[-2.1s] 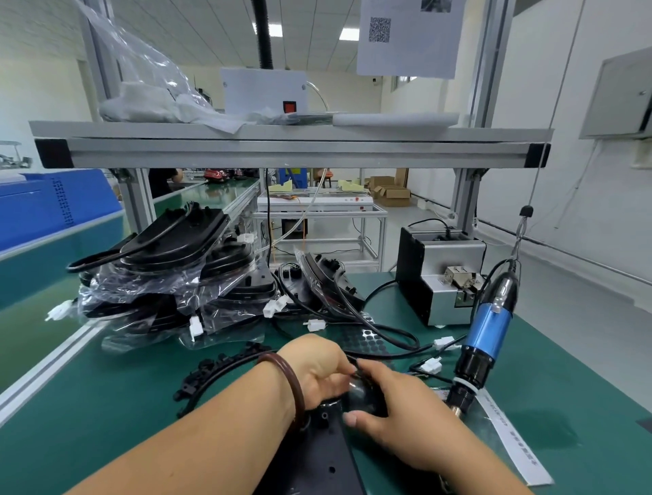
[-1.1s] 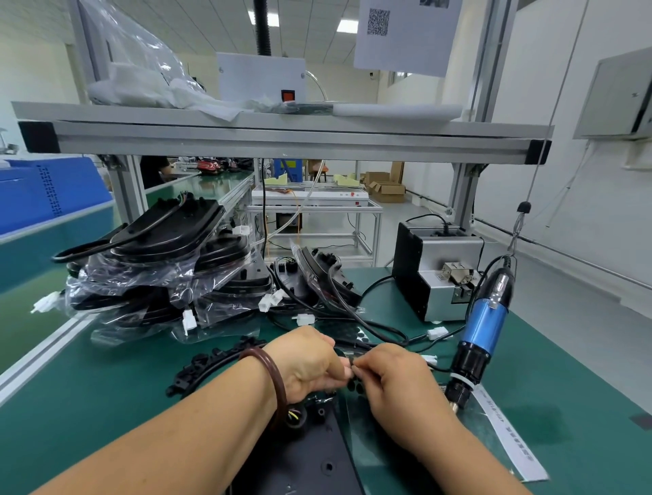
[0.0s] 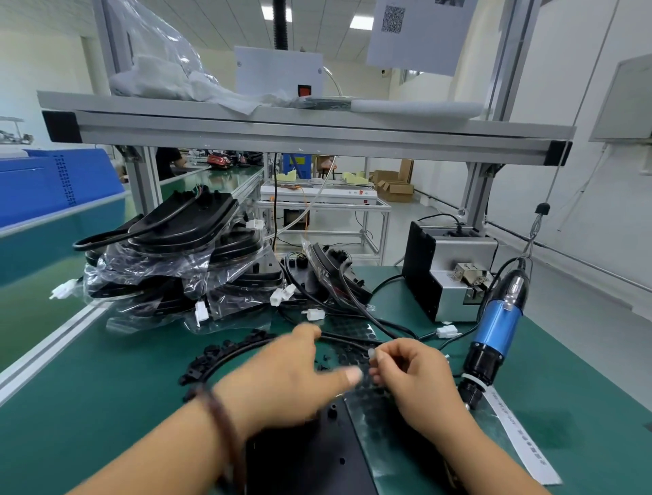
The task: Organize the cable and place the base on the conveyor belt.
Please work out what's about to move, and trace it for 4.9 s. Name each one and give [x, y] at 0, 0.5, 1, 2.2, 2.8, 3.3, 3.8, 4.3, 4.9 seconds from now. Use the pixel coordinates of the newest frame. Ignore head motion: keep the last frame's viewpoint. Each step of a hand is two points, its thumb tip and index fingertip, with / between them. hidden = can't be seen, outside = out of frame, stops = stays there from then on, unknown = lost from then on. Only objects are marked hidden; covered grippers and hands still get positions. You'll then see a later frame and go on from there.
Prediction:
black oval base with cable: [310, 458] [301, 462] [294, 456] [298, 455] [296, 456] [295, 456] stops
small round sticker: [372, 354] [367, 352] [326, 403] [314, 415] [315, 414] [317, 409] [312, 415] hidden hidden
left hand: [367, 375]/[343, 321] outside/[339, 481] outside/[306, 389] [275, 418]/[319, 380] [269, 421]/[318, 382] [265, 424]/[319, 382] [265, 422]/[319, 384] [280, 418]/[331, 368] [308, 418]/[322, 396]
right hand: [373, 353]/[371, 366] [371, 350]/[367, 366] [334, 403]/[332, 417] [320, 417]/[320, 423] [324, 418]/[323, 422] [323, 406]/[324, 416] [316, 415]/[316, 420] [370, 412]/[324, 417] [341, 410]/[313, 402]

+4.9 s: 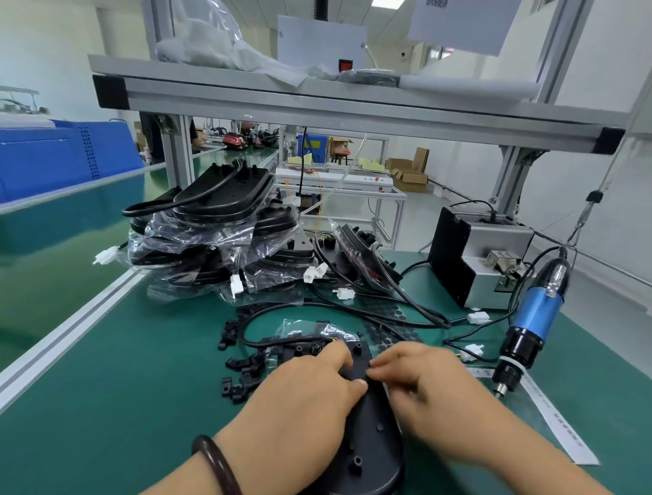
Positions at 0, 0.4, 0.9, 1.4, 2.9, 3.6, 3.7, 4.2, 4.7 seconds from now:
black oval base with cable: [344, 421] [340, 423] [339, 419] [339, 419] [310, 382] outside outside outside outside
left hand: [358, 386]/[365, 368] [347, 379]/[359, 371] [291, 325]/[331, 305] [284, 288]/[292, 287] [260, 377]/[262, 333] outside outside outside outside
right hand: [385, 382]/[356, 373] [387, 329]/[392, 331] [401, 271]/[401, 294] [438, 349]/[476, 353] [354, 348]/[346, 327] [36, 333]/[8, 316] outside outside outside

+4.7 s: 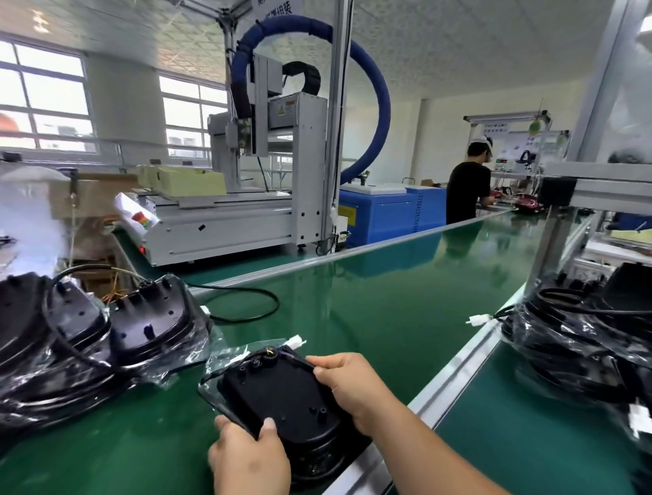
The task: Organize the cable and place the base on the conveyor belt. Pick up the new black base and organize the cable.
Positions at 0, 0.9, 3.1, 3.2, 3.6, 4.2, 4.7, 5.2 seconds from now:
black oval base with cable: [630, 294] [630, 294] hidden hidden hidden outside stops
left hand: [265, 420]/[230, 425] [487, 382]/[437, 314] unknown
right hand: [314, 372]/[300, 362] [478, 340]/[472, 368] unknown

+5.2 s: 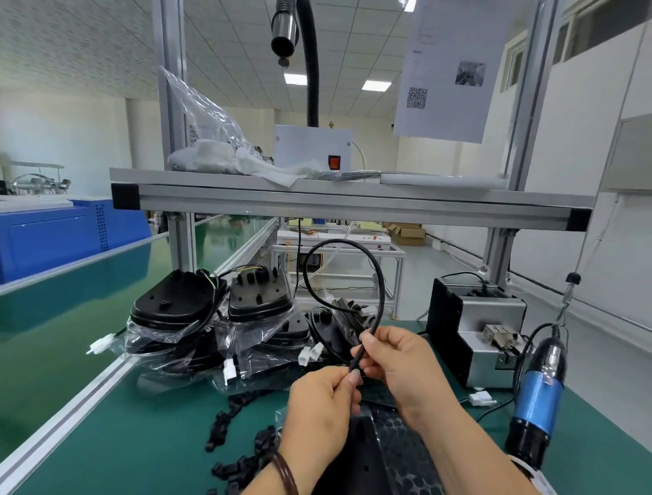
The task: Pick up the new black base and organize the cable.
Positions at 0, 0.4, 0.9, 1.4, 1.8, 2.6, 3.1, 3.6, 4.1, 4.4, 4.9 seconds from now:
left hand: [356, 370]/[365, 388] [367, 389]/[367, 392] [374, 361]/[364, 324] [321, 363]/[318, 403] [312, 276]/[323, 254] [264, 246]/[262, 250] [284, 263]/[285, 265] [290, 273]/[294, 270] [277, 238]/[278, 217] [272, 235]/[267, 210] [320, 304]/[300, 267]
right hand: [360, 334]/[355, 341] [370, 335]/[366, 343] [363, 349]/[377, 355] [413, 227]/[391, 234] [360, 254]/[348, 261] [444, 220]/[431, 236] [501, 197]/[490, 208] [527, 205]/[512, 216] [470, 258]/[461, 261] [314, 392]/[311, 391] [319, 399]/[328, 419]

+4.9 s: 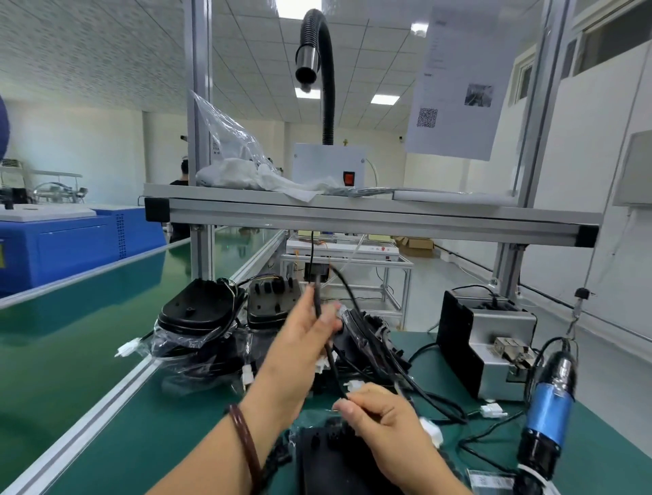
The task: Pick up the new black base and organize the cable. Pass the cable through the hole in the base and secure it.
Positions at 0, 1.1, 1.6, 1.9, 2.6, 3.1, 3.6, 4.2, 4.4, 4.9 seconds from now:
small black cable clamp: hidden hidden hidden hidden hidden hidden [335, 380] [336, 406] [337, 429] [340, 442]
left hand: [341, 313]/[321, 278] [373, 440]/[372, 425] [324, 369]/[329, 369] [272, 409]/[273, 432] [347, 473]/[351, 452] [337, 459]/[341, 449] [340, 454]/[342, 448] [332, 421]/[340, 403] [337, 463]/[338, 457] [336, 454]/[344, 439]
right hand: [337, 403]/[345, 423] [355, 403]/[356, 401] [348, 433]/[337, 414] [340, 443]/[336, 444] [348, 413]/[346, 420] [325, 418]/[324, 416] [327, 394]/[329, 383] [336, 400]/[335, 402] [336, 412]/[333, 406] [339, 433]/[336, 434]

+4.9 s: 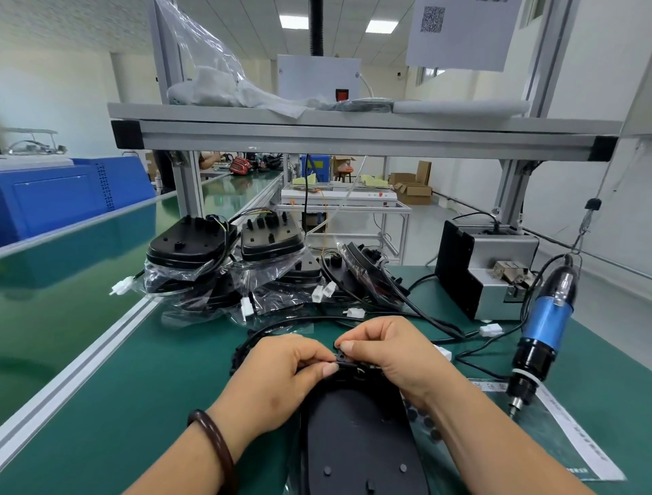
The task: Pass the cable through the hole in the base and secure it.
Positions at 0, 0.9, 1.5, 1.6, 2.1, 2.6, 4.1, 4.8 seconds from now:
small black cable clamp: [340, 356] [338, 369] [334, 376] [333, 377] [333, 376] [332, 375] hidden hidden
left hand: [336, 366]/[344, 352] [331, 362]/[330, 363] [334, 363]/[340, 363] stops
right hand: [339, 349]/[335, 350] [334, 358]/[335, 357] [358, 322]/[359, 327] [410, 308]/[410, 310] [373, 344]/[368, 343] [370, 352]/[373, 355] [317, 363]/[338, 373] [314, 365]/[343, 367]

